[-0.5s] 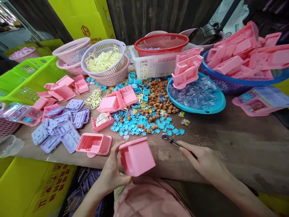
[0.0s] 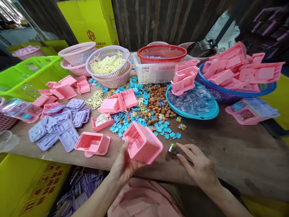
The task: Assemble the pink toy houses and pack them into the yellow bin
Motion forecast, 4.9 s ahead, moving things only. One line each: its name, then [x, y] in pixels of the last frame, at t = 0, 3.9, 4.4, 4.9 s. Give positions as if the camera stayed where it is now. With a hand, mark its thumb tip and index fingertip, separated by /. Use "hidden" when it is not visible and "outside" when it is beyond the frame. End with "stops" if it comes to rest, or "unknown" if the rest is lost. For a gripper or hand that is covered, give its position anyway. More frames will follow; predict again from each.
pink toy house: [142, 143] [115, 148] stops
small black-handled mallet: [190, 162] [185, 150] stops
pink toy house front half: hidden hidden [203, 102] [183, 100]
pink toy house back half: [129, 98] [129, 98] [131, 94] [147, 118]
left hand: [131, 141]/[137, 137] [128, 133]/[132, 117] [132, 104]/[136, 105] [140, 114]/[143, 113]

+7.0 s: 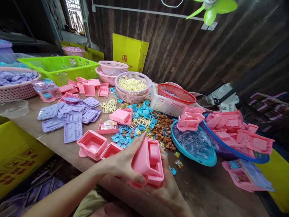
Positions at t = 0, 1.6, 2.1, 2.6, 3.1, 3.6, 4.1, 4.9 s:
pink toy house front half: [155, 162] hidden hidden [162, 161] [163, 160] [165, 162] [164, 161] [165, 158]
pink toy house back half: [141, 159] [139, 152] [146, 153] [147, 153] [147, 153] [150, 155] [151, 156] [150, 153]
left hand: [145, 182]/[144, 133] [143, 185]/[142, 133] [153, 172]/[144, 131] [159, 170]/[151, 133] [159, 167]/[149, 132] [163, 161]/[153, 134] [161, 153]/[154, 137] [160, 149]/[154, 139]

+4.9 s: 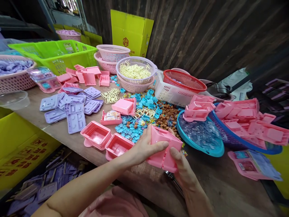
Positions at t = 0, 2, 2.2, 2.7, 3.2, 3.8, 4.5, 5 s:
small black-handled mallet: [177, 184] [177, 184] [177, 184] [177, 184] [177, 184] [177, 184] [217, 212] [222, 206]
pink toy house front half: [172, 151] [155, 169] [159, 180] [157, 190] [160, 180] [171, 179] [166, 175] [165, 174]
pink toy house back half: [157, 146] [156, 146] [157, 154] [154, 172] [163, 156] [173, 162] [162, 186] [163, 187]
right hand: [171, 145]/[167, 129] [182, 180]/[170, 137] [157, 158]/[150, 141] [147, 145]/[145, 151] [193, 212]/[180, 147] [193, 173]/[182, 162] [202, 203]/[192, 197] [205, 200]/[194, 183]

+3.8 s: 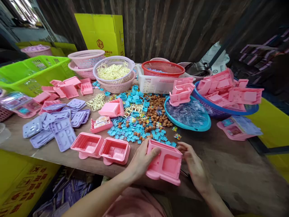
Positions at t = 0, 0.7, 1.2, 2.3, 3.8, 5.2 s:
small black-handled mallet: [186, 175] [202, 179] [202, 173] [207, 179] [195, 176] [206, 180]
pink toy house front half: [165, 164] [162, 162] [162, 161] [158, 170] [162, 168] [155, 161]
pink toy house back half: [165, 148] [164, 173] [165, 174] [160, 183] [162, 151] [158, 147]
left hand: [159, 147]/[156, 142] [161, 153]/[152, 137] [156, 158]/[155, 142] [158, 161]/[171, 151] [159, 175]/[146, 135] [156, 171]/[161, 175]
right hand: [185, 152]/[176, 145] [198, 176]/[189, 174] [199, 173]/[189, 161] [207, 180]/[195, 166] [193, 174]/[185, 166] [165, 166]/[167, 147]

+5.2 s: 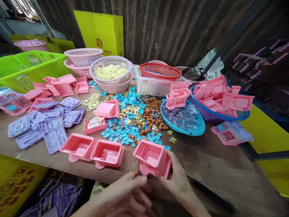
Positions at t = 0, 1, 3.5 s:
pink toy house front half: [149, 165] [136, 165] [136, 165]
pink toy house back half: [153, 151] [134, 151] [134, 151]
left hand: [150, 176]/[154, 180] [158, 141]/[165, 118] unknown
right hand: [159, 170]/[162, 150] [184, 99]/[181, 99] unknown

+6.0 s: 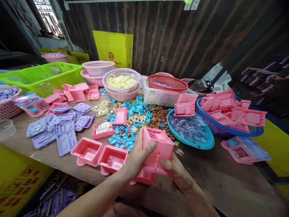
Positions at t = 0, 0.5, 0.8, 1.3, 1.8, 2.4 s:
pink toy house front half: [165, 153] [176, 154] [197, 170] [223, 208] [220, 216] outside
pink toy house back half: hidden [164, 147] [181, 154] [213, 180] [212, 185] [219, 195]
right hand: [160, 159]/[152, 138] [168, 161]/[174, 138] unknown

